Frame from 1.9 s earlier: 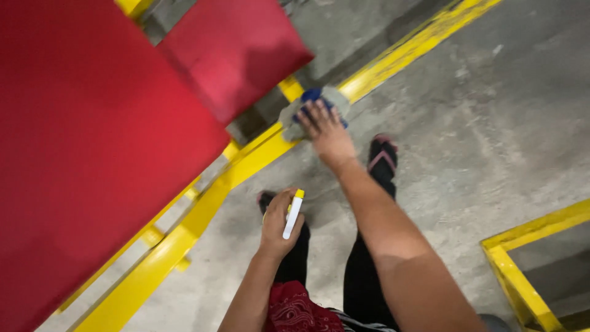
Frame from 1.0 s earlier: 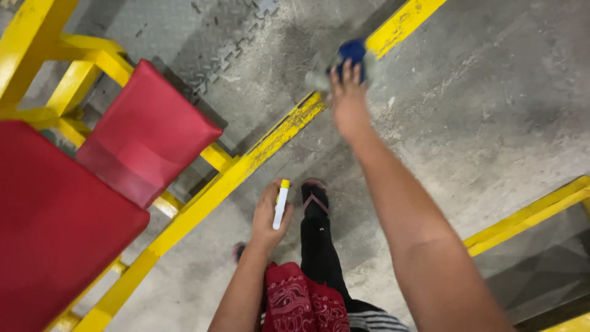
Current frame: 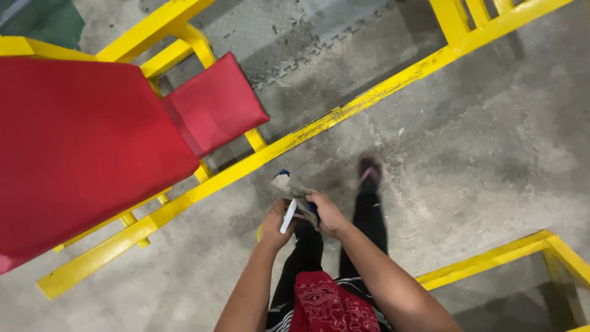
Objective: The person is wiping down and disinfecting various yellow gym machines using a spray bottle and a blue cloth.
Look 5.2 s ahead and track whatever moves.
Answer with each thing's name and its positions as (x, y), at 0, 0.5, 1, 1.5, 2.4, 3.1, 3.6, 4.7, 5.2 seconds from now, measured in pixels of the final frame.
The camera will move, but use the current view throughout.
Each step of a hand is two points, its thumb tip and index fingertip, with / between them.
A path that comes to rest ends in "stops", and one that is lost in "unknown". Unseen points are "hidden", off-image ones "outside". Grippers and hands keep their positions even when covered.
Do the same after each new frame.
yellow spray bottle with white trigger head: (286, 219) (334, 168) (395, 115) (370, 132) (440, 161) outside outside outside outside
blue and grey cloth: (295, 192) (362, 96) (438, 55) (334, 117) (474, 134) outside outside outside outside
left hand: (293, 222)/(289, 204) (338, 166)/(331, 152) (400, 117)/(395, 97) (377, 135)/(367, 117) (449, 172)/(449, 149) outside outside outside outside
right hand: (308, 197)/(297, 189) (361, 109)/(357, 92) (438, 68)/(432, 50) (347, 112)/(342, 110) (483, 141)/(468, 138) outside outside outside outside

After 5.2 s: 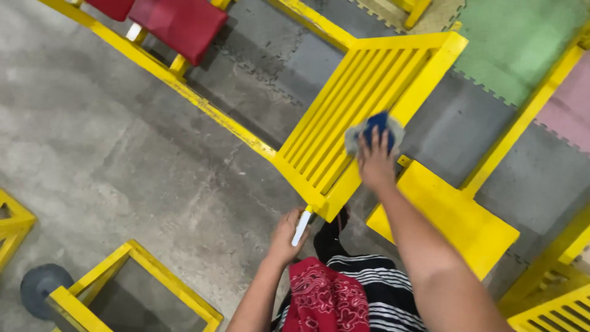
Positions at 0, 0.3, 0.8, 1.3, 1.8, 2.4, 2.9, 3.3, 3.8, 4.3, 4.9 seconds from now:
yellow spray bottle with white trigger head: (301, 229) (298, 241) (296, 250) (294, 229) (311, 178) (320, 154) (309, 180) (300, 197) (296, 213) (312, 200) (321, 184)
blue and grey cloth: (374, 135) (329, 198) (303, 221) (301, 186) (332, 149) (364, 109) (387, 91) (362, 129) (368, 129) (334, 173) (357, 134)
left hand: (307, 229)/(303, 210) (303, 240)/(298, 222) (298, 254)/(293, 241) (302, 231)/(294, 211) (319, 177)/(308, 160) (327, 149)/(311, 135) (314, 169)/(300, 162) (306, 189)/(293, 178) (304, 209)/(291, 193) (321, 195)/(308, 180) (328, 174)/(315, 162)
right hand: (359, 155)/(362, 134) (328, 223)/(316, 205) (320, 217)/(305, 219) (310, 193)/(308, 184) (331, 171)/(323, 157) (367, 128)/(358, 117) (382, 107)/(379, 95) (363, 152)/(359, 142) (378, 153)/(367, 133) (340, 200)/(327, 185) (356, 153)/(351, 145)

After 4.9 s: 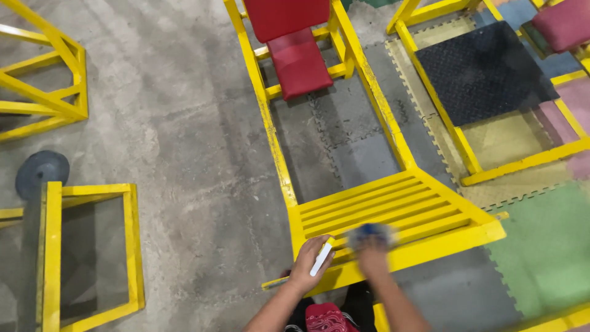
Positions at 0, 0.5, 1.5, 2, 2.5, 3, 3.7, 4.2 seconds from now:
yellow spray bottle with white trigger head: (321, 258) (345, 236) (326, 224) (288, 242) (288, 242) (289, 246) (282, 243) (261, 263)
blue and grey cloth: (372, 237) (440, 209) (447, 189) (318, 218) (425, 184) (292, 220) (407, 192) (284, 250)
left hand: (332, 255)/(328, 237) (354, 231)/(349, 215) (335, 219)/(325, 204) (297, 237)/(281, 226) (293, 243)/(278, 227) (294, 250)/(279, 230) (289, 242)/(275, 230) (269, 263)/(259, 247)
right hand: (361, 252)/(360, 242) (435, 223)/(432, 210) (444, 196)/(449, 185) (320, 231)/(311, 221) (417, 203)/(413, 194) (292, 233)/(284, 225) (406, 203)/(397, 193) (289, 259)/(291, 255)

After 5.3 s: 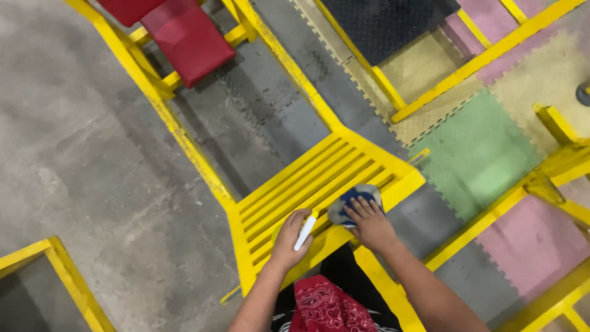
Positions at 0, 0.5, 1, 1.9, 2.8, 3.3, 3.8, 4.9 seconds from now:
yellow spray bottle with white trigger head: (304, 232) (341, 198) (351, 189) (342, 200) (344, 169) (339, 167) (352, 179) (349, 183)
blue and grey cloth: (355, 203) (380, 158) (387, 162) (392, 157) (367, 150) (338, 137) (362, 156) (364, 166)
left hand: (309, 237)/(308, 212) (348, 201)/(345, 176) (356, 193)/(352, 167) (347, 209)/(346, 182) (347, 171)/(343, 149) (341, 171)/(339, 150) (355, 182)/(353, 161) (352, 192)/(351, 169)
right hand: (354, 223)/(350, 204) (374, 171)/(376, 160) (383, 174)/(377, 162) (387, 175)/(381, 167) (359, 165)/(356, 151) (337, 147)/(334, 138) (369, 168)/(361, 160) (380, 161)/(369, 159)

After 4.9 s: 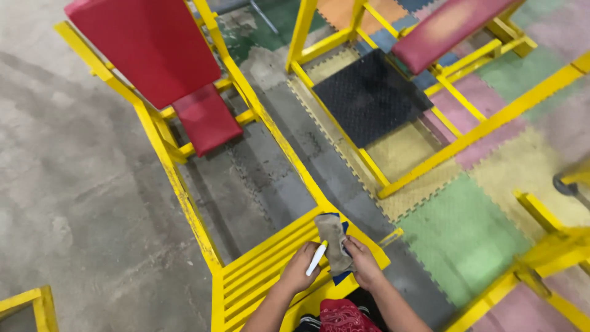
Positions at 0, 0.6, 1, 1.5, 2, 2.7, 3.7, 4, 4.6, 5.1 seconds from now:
yellow spray bottle with white trigger head: (316, 259) (363, 221) (404, 210) (408, 215) (409, 221) (416, 196) (467, 125) (464, 127) (435, 116) (399, 127)
blue and grey cloth: (334, 243) (374, 202) (413, 187) (413, 194) (419, 201) (425, 174) (463, 107) (455, 112) (427, 103) (394, 109)
left hand: (318, 268)/(319, 247) (370, 227)/(367, 211) (412, 213)/(407, 199) (416, 220)/(412, 209) (416, 227)/(413, 215) (423, 201)/(421, 193) (475, 128)/(468, 118) (472, 128)/(466, 121) (442, 117)/(438, 112) (404, 126)/(399, 121)
right hand: (347, 240)/(339, 237) (384, 188)/(369, 194) (422, 183)/(409, 187) (426, 192)/(415, 194) (434, 199)/(422, 202) (438, 171)/(426, 175) (479, 105)/(469, 109) (470, 110)/(460, 114) (444, 104)/(433, 110) (408, 111)/(401, 118)

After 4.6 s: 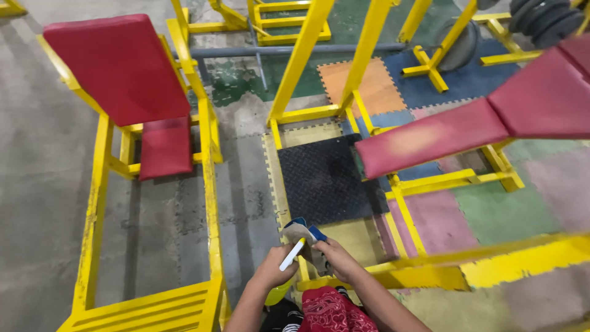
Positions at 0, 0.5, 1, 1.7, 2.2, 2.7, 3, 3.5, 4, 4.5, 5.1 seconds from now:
yellow spray bottle with white trigger head: (290, 257) (254, 252) (242, 248) (219, 248) (200, 237) (194, 247) (192, 256) (195, 233) (205, 167) (202, 178) (190, 211)
blue and grey cloth: (303, 234) (268, 227) (255, 222) (233, 226) (210, 216) (221, 216) (209, 218) (209, 232) (207, 130) (209, 136) (213, 209)
left hand: (295, 262)/(298, 253) (258, 253)/(260, 245) (248, 253)/(251, 238) (225, 250)/(223, 238) (207, 241)/(196, 225) (200, 246)/(185, 236) (199, 252)/(185, 244) (200, 231)/(192, 222) (210, 166)/(204, 160) (208, 177)/(201, 171) (196, 212)/(188, 201)
right hand: (316, 244)/(310, 243) (278, 236)/(275, 239) (263, 232)/(259, 235) (237, 229)/(237, 231) (216, 213)/(218, 221) (221, 212)/(227, 219) (213, 222)/(213, 220) (221, 237)/(206, 239) (214, 139)/(203, 132) (214, 150)/(204, 143) (222, 210)/(214, 210)

